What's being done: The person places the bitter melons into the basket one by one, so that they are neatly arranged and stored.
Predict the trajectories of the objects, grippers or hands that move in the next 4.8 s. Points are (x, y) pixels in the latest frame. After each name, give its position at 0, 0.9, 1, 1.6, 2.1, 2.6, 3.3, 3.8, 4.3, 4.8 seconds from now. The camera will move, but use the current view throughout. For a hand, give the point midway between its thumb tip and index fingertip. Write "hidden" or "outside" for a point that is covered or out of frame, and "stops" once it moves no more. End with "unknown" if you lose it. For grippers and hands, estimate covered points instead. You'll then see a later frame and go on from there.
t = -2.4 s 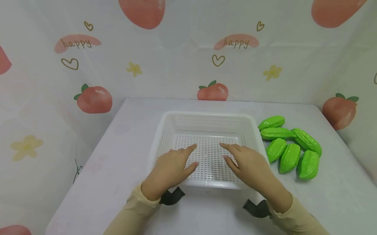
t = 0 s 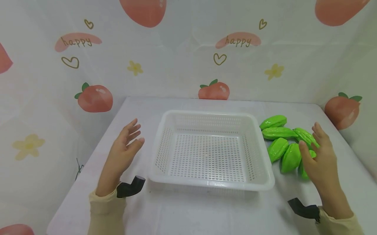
green bitter melon: (305, 168) (305, 168) (305, 168) (305, 168) (311, 164) (311, 164) (310, 165) (311, 165) (314, 165) (320, 156)
left hand: (138, 129) (147, 136) (149, 137) (155, 141) stops
right hand: (310, 133) (321, 146) (320, 148) (319, 151) (318, 153) (317, 155) (315, 156) (316, 157) (320, 157) (328, 148)

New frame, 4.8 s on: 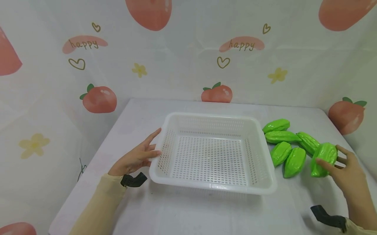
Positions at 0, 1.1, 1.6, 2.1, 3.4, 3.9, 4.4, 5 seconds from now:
green bitter melon: (323, 160) (290, 112) (248, 116) (222, 118) (183, 138) (182, 141) (182, 142) (180, 144)
right hand: (331, 152) (296, 105) (250, 105) (222, 107) (179, 130) (178, 133) (178, 135) (178, 137)

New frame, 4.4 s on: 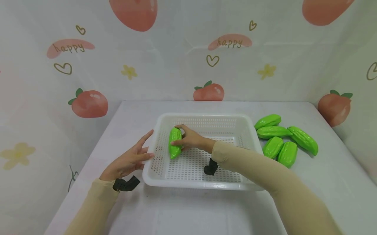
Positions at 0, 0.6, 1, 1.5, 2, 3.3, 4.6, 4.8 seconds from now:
right hand: (171, 136) (171, 138) (170, 138) (169, 139) (169, 139) (169, 138) (179, 133) (182, 128)

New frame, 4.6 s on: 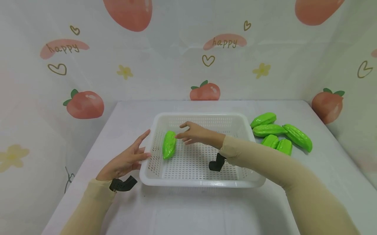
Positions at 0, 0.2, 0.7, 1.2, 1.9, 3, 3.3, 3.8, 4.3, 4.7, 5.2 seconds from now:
right hand: (175, 132) (179, 128) (205, 109) (242, 94) (274, 109) (286, 140) (287, 143) (286, 143) (284, 143) (288, 144) (291, 132)

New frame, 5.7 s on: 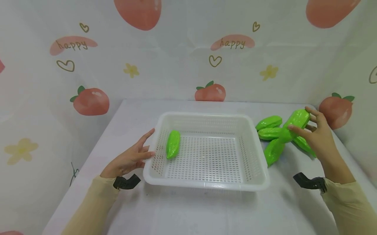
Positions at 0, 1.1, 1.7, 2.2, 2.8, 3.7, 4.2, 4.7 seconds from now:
green bitter melon: (294, 126) (248, 101) (223, 110) (207, 122) (198, 136) (190, 145) (188, 145) (186, 145)
right hand: (298, 115) (249, 91) (224, 100) (209, 113) (197, 127) (188, 137) (186, 137) (185, 136)

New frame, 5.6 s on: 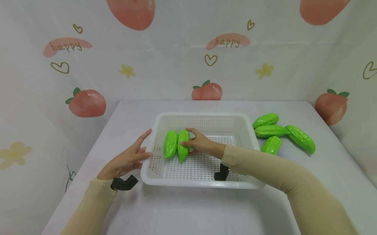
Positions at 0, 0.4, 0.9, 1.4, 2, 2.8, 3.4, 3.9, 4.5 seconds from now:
right hand: (181, 136) (181, 136) (181, 136) (181, 136) (182, 135) (192, 130) (200, 119) (228, 110) (271, 107)

